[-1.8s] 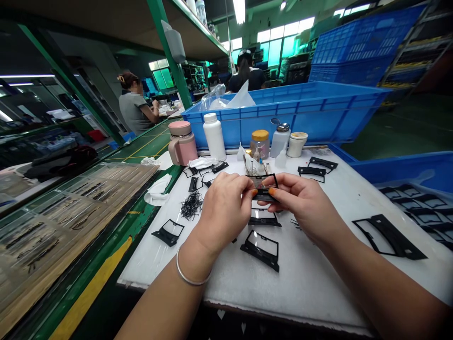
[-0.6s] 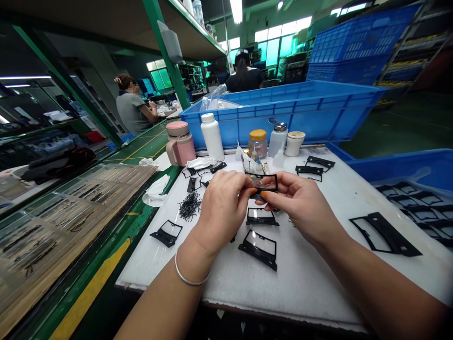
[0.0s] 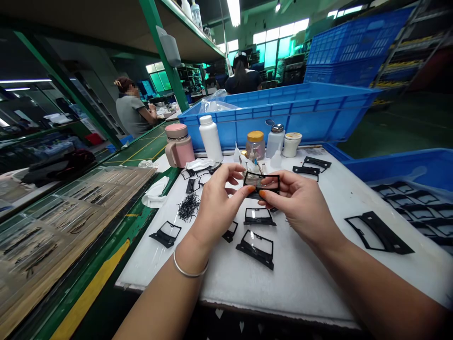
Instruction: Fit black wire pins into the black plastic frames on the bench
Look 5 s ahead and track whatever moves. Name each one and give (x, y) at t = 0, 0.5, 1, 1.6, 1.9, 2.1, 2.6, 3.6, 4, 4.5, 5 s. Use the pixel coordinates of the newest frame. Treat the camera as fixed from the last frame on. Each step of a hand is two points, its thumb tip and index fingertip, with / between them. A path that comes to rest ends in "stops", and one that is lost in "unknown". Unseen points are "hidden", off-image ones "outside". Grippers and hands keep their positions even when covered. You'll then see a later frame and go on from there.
black plastic frame: (261, 185) (260, 187) (254, 184) (259, 183) (258, 185) (261, 187) (261, 188) (250, 180) (204, 189) (159, 207) (168, 210)
left hand: (250, 187)/(245, 171) (252, 187)/(246, 190) (249, 185)/(243, 187) (248, 185)/(248, 186) (249, 186)/(248, 188) (252, 187)/(248, 190) (253, 188)/(250, 191) (240, 181)/(237, 182) (200, 186)/(197, 190) (156, 204)/(151, 208) (157, 202)/(161, 203)
right hand: (259, 191)/(260, 184) (259, 195)/(261, 186) (261, 185)/(257, 183) (266, 180)/(260, 181) (261, 186)/(258, 184) (259, 191)/(260, 187) (260, 193)/(262, 189) (258, 187)/(257, 178) (271, 176)/(270, 175) (268, 185)/(268, 181) (268, 184)/(269, 180)

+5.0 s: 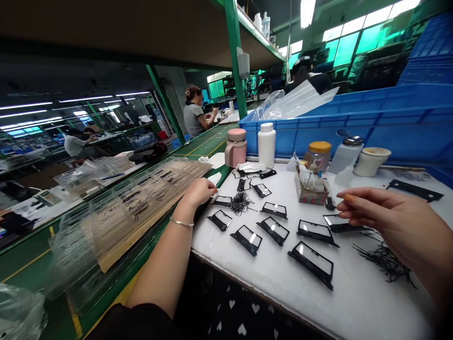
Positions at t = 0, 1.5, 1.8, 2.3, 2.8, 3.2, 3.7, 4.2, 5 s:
black plastic frame: (243, 184) (326, 191) (325, 194) (325, 194) (315, 201) (309, 203) (307, 203) (305, 202) (309, 202)
left hand: (215, 192)/(217, 193) (288, 187)/(289, 178) (248, 199)/(252, 200) (250, 196)/(255, 198) (294, 200)/(300, 203) (300, 205)/(307, 208) (301, 203)/(307, 199) (302, 198)/(305, 202) (310, 197)/(311, 202)
right hand: (340, 199)/(338, 196) (335, 197)/(330, 199) (333, 198)/(329, 200) (332, 198)/(330, 202) (327, 197)/(324, 203) (324, 201)/(319, 202) (328, 202)/(322, 203) (326, 203)/(320, 204) (320, 206)/(324, 206)

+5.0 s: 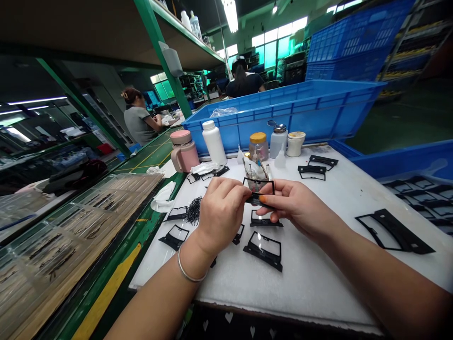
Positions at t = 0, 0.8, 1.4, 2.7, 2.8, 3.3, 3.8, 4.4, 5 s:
black plastic frame: (258, 191) (261, 193) (260, 198) (243, 190) (247, 193) (258, 208) (252, 190) (252, 191) (248, 193)
left hand: (246, 191)/(249, 195) (250, 193)/(246, 181) (256, 199)/(251, 200) (237, 190)/(229, 177) (240, 193)/(237, 186) (260, 205)/(263, 204) (247, 191)/(247, 193) (245, 193)/(250, 191) (245, 196)/(251, 196)
right hand: (256, 197)/(260, 196) (256, 199)/(266, 201) (258, 206)/(263, 203) (320, 193)/(313, 191) (301, 184)/(291, 180) (261, 200)/(256, 199) (266, 185)/(258, 188) (263, 194)/(256, 194) (260, 199)/(250, 196)

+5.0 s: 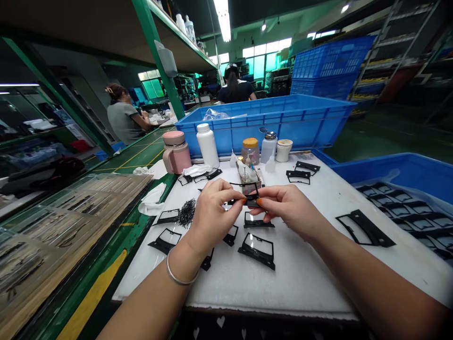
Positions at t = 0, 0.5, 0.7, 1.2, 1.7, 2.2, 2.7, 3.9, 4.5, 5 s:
black plastic frame: (244, 195) (245, 194) (246, 194) (246, 194) (246, 194) (243, 196) (242, 196) (239, 199) (239, 201) (280, 199)
left hand: (241, 198)/(247, 198) (242, 197)/(246, 199) (242, 197)/(246, 199) (242, 199)/(246, 201) (240, 196)/(236, 182) (242, 196)/(237, 192) (242, 196)/(237, 192) (243, 199)/(237, 194) (245, 200)/(240, 194) (186, 168)/(184, 165)
right hand: (255, 201)/(245, 197) (255, 200)/(244, 198) (255, 200)/(245, 198) (256, 200)/(246, 201) (255, 197)/(253, 205) (254, 198)/(249, 205) (254, 198)/(243, 196) (252, 199)/(251, 200) (252, 202)/(253, 200) unknown

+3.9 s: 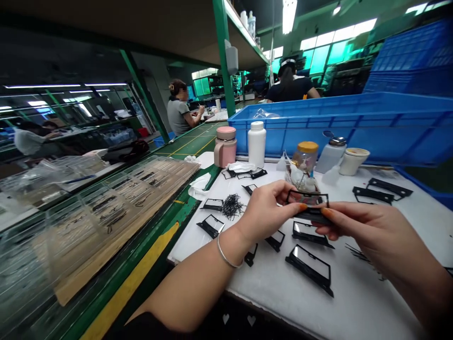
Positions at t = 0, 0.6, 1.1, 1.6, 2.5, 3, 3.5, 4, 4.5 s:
black plastic frame: (309, 206) (303, 208) (369, 220) (419, 229) stops
black plastic frame: (251, 190) (251, 190) (251, 190) (256, 192) (289, 183) (411, 168) (401, 176) (385, 178) (328, 199)
left hand: (307, 207)/(300, 200) (309, 208)/(302, 201) (247, 163)/(242, 160) (249, 190)/(251, 186) (277, 185)/(265, 184) (344, 210)/(333, 201) (356, 246)/(358, 252) (355, 242)/(359, 249) (325, 209)/(334, 211)

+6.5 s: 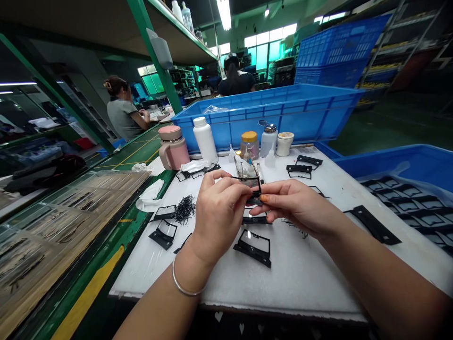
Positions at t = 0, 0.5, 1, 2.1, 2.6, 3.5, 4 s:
left hand: (250, 191)/(252, 193) (250, 192)/(252, 193) (243, 188)/(237, 175) (245, 190)/(240, 180) (235, 185)/(229, 169) (192, 211)/(199, 213) (191, 199)/(198, 197)
right hand: (257, 199)/(246, 196) (254, 196)/(245, 196) (256, 192)/(249, 194) (257, 192)/(247, 192) (257, 191)/(250, 190) (260, 190)/(256, 188) (267, 186)/(258, 187)

